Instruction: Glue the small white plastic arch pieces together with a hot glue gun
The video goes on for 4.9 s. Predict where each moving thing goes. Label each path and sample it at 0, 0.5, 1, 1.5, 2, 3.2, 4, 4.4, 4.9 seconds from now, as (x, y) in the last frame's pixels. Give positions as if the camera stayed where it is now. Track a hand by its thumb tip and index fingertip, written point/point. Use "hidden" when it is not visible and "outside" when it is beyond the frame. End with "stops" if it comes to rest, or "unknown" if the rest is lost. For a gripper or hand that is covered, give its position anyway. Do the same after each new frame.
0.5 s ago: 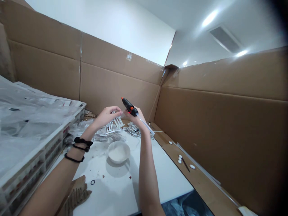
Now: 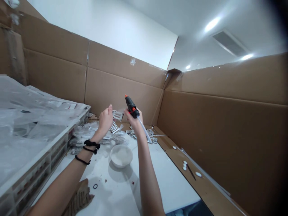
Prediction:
black and orange hot glue gun: (132, 107) (131, 108) (136, 108) (134, 108) (141, 106) (136, 110) (146, 107) (137, 111) (134, 112)
white plastic arch piece: (118, 115) (120, 113) (123, 113) (122, 116) (120, 108) (118, 107) (117, 105) (118, 109) (118, 109)
left hand: (112, 106)/(114, 115) (116, 107)/(119, 114) (120, 107)/(118, 118) (123, 108)/(125, 122) (122, 105)/(122, 108) (121, 104)/(120, 106) (118, 104)/(116, 105) (118, 107)/(120, 108) (119, 108)/(121, 109)
right hand: (126, 110)/(126, 111) (126, 111)/(128, 113) (129, 111)/(129, 111) (129, 114)/(128, 112) (136, 104)/(135, 110) (133, 108)/(134, 117) (143, 105)/(140, 113) (135, 108)/(134, 117) (131, 110)/(135, 120)

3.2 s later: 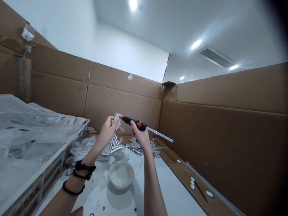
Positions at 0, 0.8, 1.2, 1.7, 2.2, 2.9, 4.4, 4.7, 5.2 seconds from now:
black and orange hot glue gun: (135, 124) (144, 120) (136, 124) (133, 125) (133, 125) (133, 121) (157, 140) (144, 126) (131, 122)
white plastic arch piece: (114, 143) (111, 139) (112, 143) (113, 144) (113, 143) (112, 141) (116, 164) (116, 147) (110, 139)
small clear plastic pane: hidden hidden hidden hidden hidden hidden (122, 141) (129, 134) (121, 124)
left hand: (120, 118)/(119, 120) (117, 118)/(116, 119) (118, 121)/(119, 122) (118, 122)/(120, 122) (118, 122)/(120, 122) (120, 121)/(121, 119) (125, 157)/(122, 159) (126, 134)/(124, 138) (117, 119)/(118, 125)
right hand: (132, 122)/(134, 131) (141, 118)/(139, 126) (134, 122)/(133, 131) (130, 124)/(135, 134) (130, 123)/(135, 134) (124, 126)/(124, 128) (152, 134)/(152, 136) (137, 126)/(137, 127) (124, 122)/(123, 125)

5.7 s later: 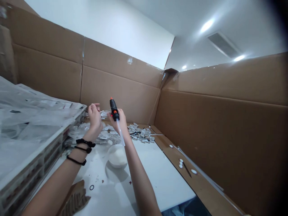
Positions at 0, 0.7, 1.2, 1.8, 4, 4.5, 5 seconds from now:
black and orange hot glue gun: (114, 110) (133, 107) (140, 105) (128, 105) (129, 108) stops
white plastic arch piece: (104, 115) (120, 110) (121, 105) (119, 108) hidden hidden (112, 103)
left hand: (92, 103)/(98, 106) (118, 113)/(120, 107) (117, 106)/(118, 110) (117, 105)/(116, 113) unknown
right hand: (108, 113)/(111, 115) (125, 107)/(125, 110) (132, 103)/(131, 101) (124, 111)/(124, 111) (126, 106)/(128, 117) stops

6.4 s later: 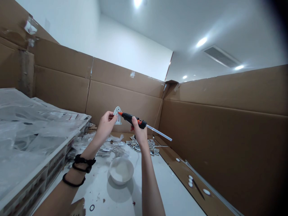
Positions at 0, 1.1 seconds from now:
black and orange hot glue gun: (133, 120) (184, 120)
right hand: (133, 117)/(132, 128) (179, 117)/(173, 122)

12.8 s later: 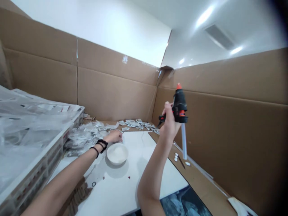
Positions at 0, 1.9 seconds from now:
black and orange hot glue gun: (179, 106) (120, 107)
left hand: (122, 140)/(121, 139) (107, 108)/(107, 107)
right hand: (166, 105)/(159, 100) (114, 112)/(113, 106)

